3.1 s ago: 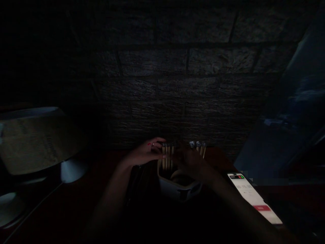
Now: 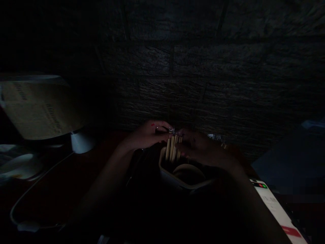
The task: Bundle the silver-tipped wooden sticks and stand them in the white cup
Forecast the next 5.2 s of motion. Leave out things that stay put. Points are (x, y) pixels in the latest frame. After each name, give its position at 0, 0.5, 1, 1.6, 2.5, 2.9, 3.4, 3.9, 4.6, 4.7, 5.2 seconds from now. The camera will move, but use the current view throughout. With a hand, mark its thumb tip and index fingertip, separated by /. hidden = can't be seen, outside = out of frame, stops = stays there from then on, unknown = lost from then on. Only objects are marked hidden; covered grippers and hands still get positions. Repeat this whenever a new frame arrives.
left hand: (173, 137)/(175, 132) (174, 139)/(176, 134) (168, 142)/(172, 135) (168, 143)/(171, 136) (172, 138)/(172, 135) (173, 139)/(174, 135) (172, 141)/(174, 138) (172, 142)/(173, 139) (171, 143)/(172, 139) (170, 143)/(172, 139) (171, 145)/(171, 145)
right hand: (177, 144)/(174, 141) (176, 144)/(173, 140) (176, 145)/(173, 142) (175, 141)/(174, 143) (174, 141)/(175, 143) (176, 141)/(174, 139) (173, 143)/(173, 140) (175, 138)/(175, 141) (175, 139)/(175, 143) (175, 139)/(175, 143) (174, 143)/(175, 137)

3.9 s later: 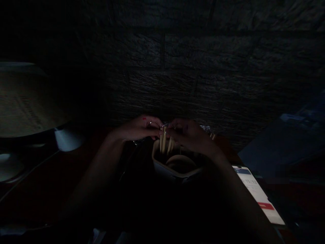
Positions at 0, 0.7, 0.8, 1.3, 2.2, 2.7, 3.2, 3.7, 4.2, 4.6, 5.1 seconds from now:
left hand: (165, 134)/(166, 131) (163, 135)/(165, 131) (163, 135)/(164, 131) (164, 137)/(163, 137) (165, 137)/(166, 137) (166, 137)/(167, 138) (165, 140)/(159, 142) (166, 141)/(160, 143) (165, 141)/(160, 142) (162, 136)/(164, 133) (164, 136)/(165, 135)
right hand: (168, 130)/(167, 133) (167, 131)/(167, 135) (167, 130)/(167, 135) (166, 135)/(167, 130) (170, 138)/(166, 127) (166, 135)/(164, 128) stops

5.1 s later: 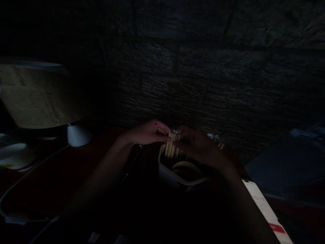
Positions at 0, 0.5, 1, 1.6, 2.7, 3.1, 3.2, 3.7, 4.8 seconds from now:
right hand: (175, 142)/(173, 135) (174, 141)/(174, 136) (177, 142)/(173, 135) (186, 138)/(180, 133) (185, 139)/(181, 134) (183, 141)/(180, 139) (179, 142)/(176, 139) (179, 141)/(174, 136) (180, 142)/(173, 135)

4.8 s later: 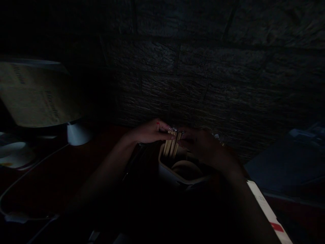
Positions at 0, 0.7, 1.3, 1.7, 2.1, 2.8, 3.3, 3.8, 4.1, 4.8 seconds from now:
left hand: (175, 139)/(177, 140) (177, 138)/(178, 140) (175, 141)/(176, 140) (169, 142)/(172, 141) (169, 137)/(170, 137) (177, 123)/(175, 120) (177, 137)/(177, 129) (174, 142)/(170, 140) (176, 144)/(173, 140) (177, 144)/(171, 145)
right hand: (180, 141)/(173, 134) (180, 141)/(174, 140) (178, 143)/(175, 142) (177, 143)/(176, 128) (177, 139)/(179, 121) (176, 136)/(178, 111) (183, 138)/(180, 136) (184, 140)/(181, 141) (182, 143)/(179, 142) (182, 143)/(179, 141)

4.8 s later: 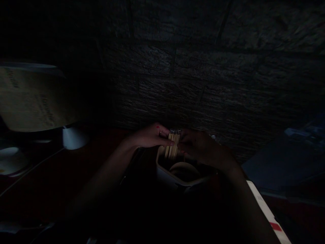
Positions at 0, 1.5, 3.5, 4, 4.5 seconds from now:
right hand: (179, 145)/(176, 143) (180, 144)/(176, 140) (175, 142)/(174, 133) (177, 143)/(177, 128) (180, 144)/(176, 132)

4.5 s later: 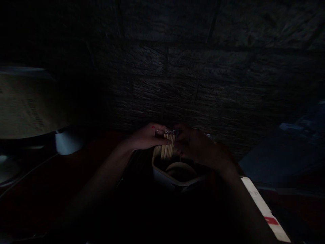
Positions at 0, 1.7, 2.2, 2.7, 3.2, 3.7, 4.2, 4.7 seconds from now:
silver-tipped wooden stick: hidden (210, 153) (196, 149) (182, 145) (167, 141) (171, 146) stops
left hand: (172, 143)/(174, 138) (172, 142)/(172, 127) (170, 135)/(170, 121) (174, 126)/(176, 121) (169, 138)/(170, 135) (171, 142)/(173, 134) (172, 142)/(174, 140) (171, 142)/(174, 140)

